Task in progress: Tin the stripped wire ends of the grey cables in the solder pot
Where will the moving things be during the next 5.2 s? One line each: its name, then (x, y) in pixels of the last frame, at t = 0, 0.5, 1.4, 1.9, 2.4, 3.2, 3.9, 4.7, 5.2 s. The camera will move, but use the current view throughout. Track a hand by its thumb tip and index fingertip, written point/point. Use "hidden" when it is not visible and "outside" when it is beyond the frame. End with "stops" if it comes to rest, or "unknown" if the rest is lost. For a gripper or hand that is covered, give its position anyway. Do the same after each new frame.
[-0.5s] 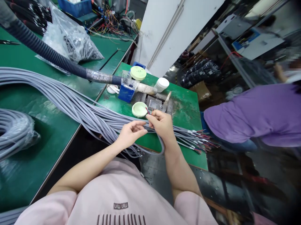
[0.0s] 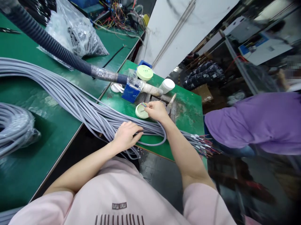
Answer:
grey cable with stripped wire ends: (164, 131) (171, 128) (170, 124) (166, 130) (166, 128) (169, 124) (166, 142) (167, 142) (157, 155)
left hand: (142, 133)/(143, 131) (141, 131)/(141, 131) (139, 130)/(140, 130) (139, 130)/(139, 129) (138, 130)/(138, 129) (138, 130)/(139, 129) (153, 125)/(150, 122) (166, 132)/(170, 130) (161, 150)/(163, 156)
right hand: (147, 109)/(146, 112) (157, 106)/(156, 109) (165, 106)/(163, 109) (149, 108)/(148, 111) (149, 107)/(149, 110) (163, 107)/(162, 111) (153, 121)/(157, 129) (167, 138)/(166, 124) (164, 133)/(159, 140)

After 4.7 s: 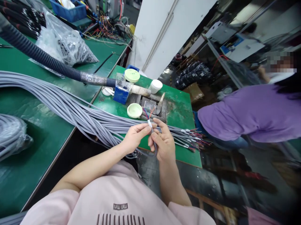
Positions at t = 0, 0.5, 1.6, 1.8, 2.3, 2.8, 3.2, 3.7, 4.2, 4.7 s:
grey cable with stripped wire ends: (153, 136) (144, 148) (138, 144) (138, 144) (138, 144) (138, 139) (161, 117) (160, 112) (155, 109) (149, 110)
left hand: (151, 126)/(156, 125) (147, 143)/(151, 149) (139, 137)/(142, 140) (138, 138)/(141, 140) (139, 137)/(139, 142) (134, 126)/(137, 132) (124, 124)/(127, 123) (122, 122)/(125, 121) stops
right hand: (153, 132)/(153, 120) (148, 127)/(145, 134) (149, 127)/(144, 134) (148, 126)/(144, 132) (142, 125)/(141, 130) (138, 137)/(131, 132) (150, 111)/(146, 108) (151, 110)/(147, 108) (142, 103)/(140, 103) (136, 102)/(135, 104)

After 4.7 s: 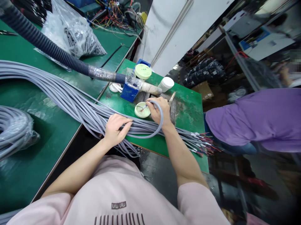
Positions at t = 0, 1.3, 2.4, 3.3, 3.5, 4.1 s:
grey cable with stripped wire ends: (160, 111) (169, 107) (158, 159) (158, 155) stops
left hand: (131, 123)/(133, 122) (131, 123)/(133, 122) (154, 144)/(154, 149) (152, 140)/(151, 141) (152, 139)/(149, 141) (150, 137)/(148, 139)
right hand: (146, 102)/(145, 103) (167, 98)/(165, 99) (160, 162)/(153, 158) (153, 152)/(154, 158) (152, 151)/(153, 157) (153, 149)/(154, 156)

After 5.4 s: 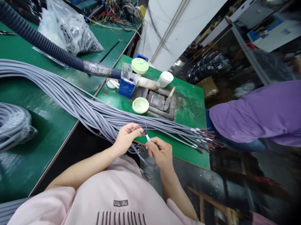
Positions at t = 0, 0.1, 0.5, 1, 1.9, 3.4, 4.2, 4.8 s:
grey cable with stripped wire ends: (151, 144) (151, 144) (151, 144) (164, 167) hidden hidden hidden hidden
grey cable with stripped wire ends: hidden hidden hidden hidden (193, 135) (147, 141) stops
left hand: (144, 129)/(141, 130) (144, 129)/(141, 131) (144, 130)/(141, 131) (144, 131)/(146, 130) (147, 147)/(149, 142) (142, 126)/(138, 126) (140, 130)/(139, 129) (142, 124)/(141, 123)
right hand: (148, 142)/(147, 148) (149, 141)/(147, 148) (150, 139)/(147, 146) (168, 169)/(169, 178) (187, 142)/(179, 130) (146, 142)/(139, 139) (146, 140)/(139, 139) (143, 140)/(138, 137)

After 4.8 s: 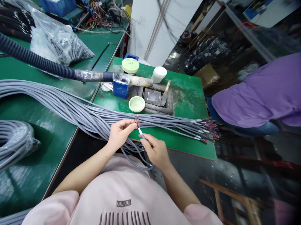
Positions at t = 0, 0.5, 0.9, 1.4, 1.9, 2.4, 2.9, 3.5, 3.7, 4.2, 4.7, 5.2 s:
grey cable with stripped wire ends: (144, 139) (146, 139) (145, 138) (145, 138) (147, 138) (153, 140) (160, 126) (163, 122) (170, 118) (168, 118) (169, 121) (159, 126)
left hand: (138, 124)/(137, 123) (141, 125)/(138, 126) (140, 125)/(137, 125) (139, 124)/(138, 123) (139, 125)/(138, 125) (143, 127)/(141, 129) (130, 122)/(131, 122) (130, 122)/(131, 124) stops
right hand: (142, 139)/(137, 137) (143, 140)/(138, 137) (143, 139)/(138, 137) (143, 139)/(137, 136) (145, 137)/(139, 134) (144, 127)/(141, 127) (141, 101)/(141, 106) (144, 98)/(144, 101) (157, 94)/(157, 97) (158, 96)/(158, 98) (153, 95)/(153, 100) (137, 102)/(137, 105)

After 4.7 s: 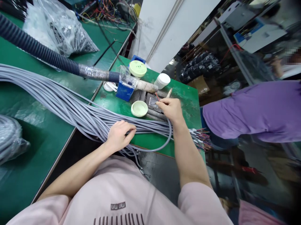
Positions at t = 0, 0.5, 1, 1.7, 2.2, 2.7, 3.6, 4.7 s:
grey cable with stripped wire ends: (170, 129) (160, 133) (169, 125) (168, 125) (155, 135) (151, 135) (147, 147) (139, 151)
left hand: (134, 129)/(135, 131) (134, 130)/(135, 131) (135, 130)/(135, 131) (135, 130)/(135, 131) (139, 122)/(137, 115) (139, 124)/(139, 122) (147, 138)/(145, 138) (138, 139)/(138, 138)
right hand: (157, 102)/(156, 107) (140, 107)/(139, 110) (160, 101)/(159, 103) (159, 102)/(159, 106) (143, 114)/(143, 118) (141, 126)/(137, 117) (143, 127)/(141, 131) (135, 126)/(137, 125)

